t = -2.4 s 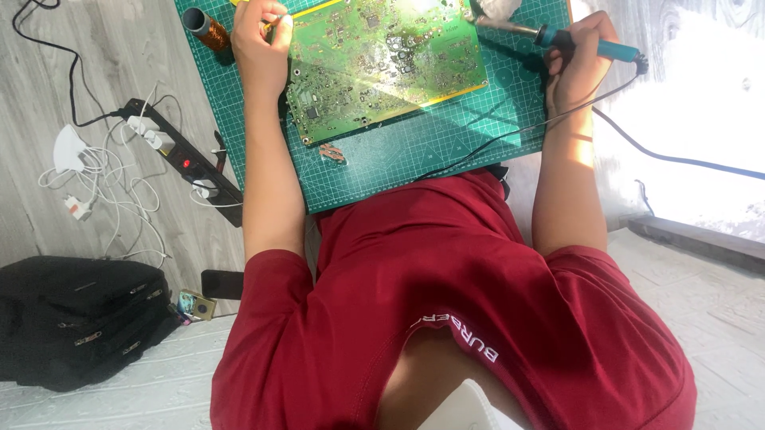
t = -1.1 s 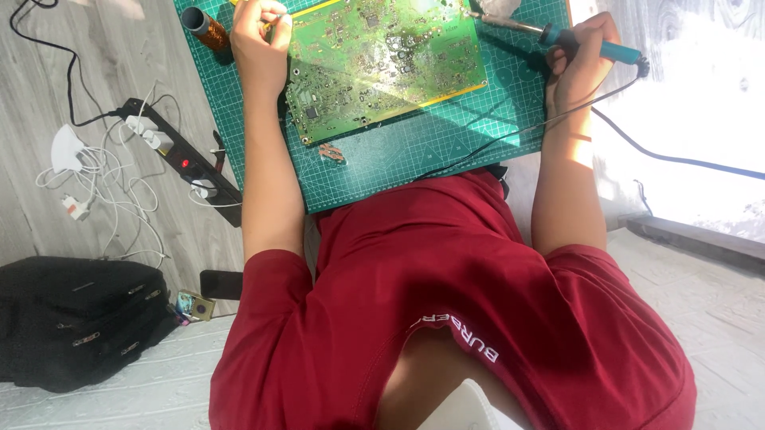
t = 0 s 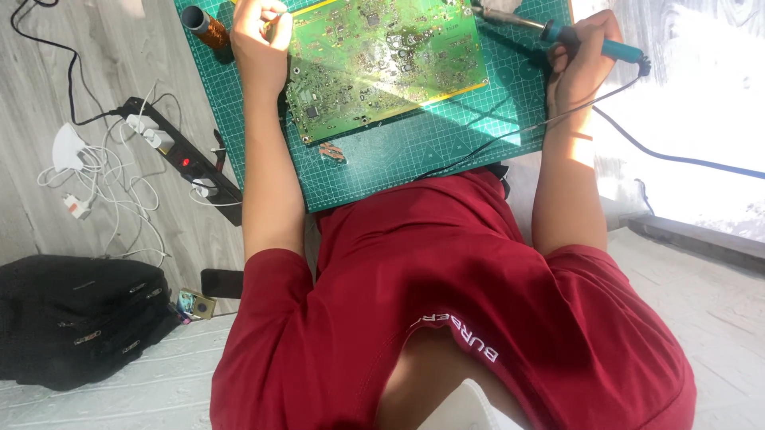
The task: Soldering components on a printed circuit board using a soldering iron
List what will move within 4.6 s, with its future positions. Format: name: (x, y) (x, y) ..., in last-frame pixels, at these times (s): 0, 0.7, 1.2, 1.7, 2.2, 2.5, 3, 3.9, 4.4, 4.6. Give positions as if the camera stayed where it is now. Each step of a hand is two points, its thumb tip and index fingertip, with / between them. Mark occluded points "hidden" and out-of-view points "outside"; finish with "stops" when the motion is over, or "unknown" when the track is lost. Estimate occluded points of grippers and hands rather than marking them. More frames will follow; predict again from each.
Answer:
teal-handled soldering iron: (552, 31) (551, 33) (553, 34) (534, 39) (511, 36) (494, 36) (510, 32) (554, 29) (565, 19) (545, 30)
right hand: (584, 32)/(582, 37) (587, 32)/(580, 39) (592, 31)/(581, 39) (562, 42)/(563, 33) (543, 27)/(542, 32) (527, 27)/(524, 31) (549, 26)/(544, 26) (593, 32)/(579, 40) (612, 25)/(586, 24) (585, 24)/(568, 30)

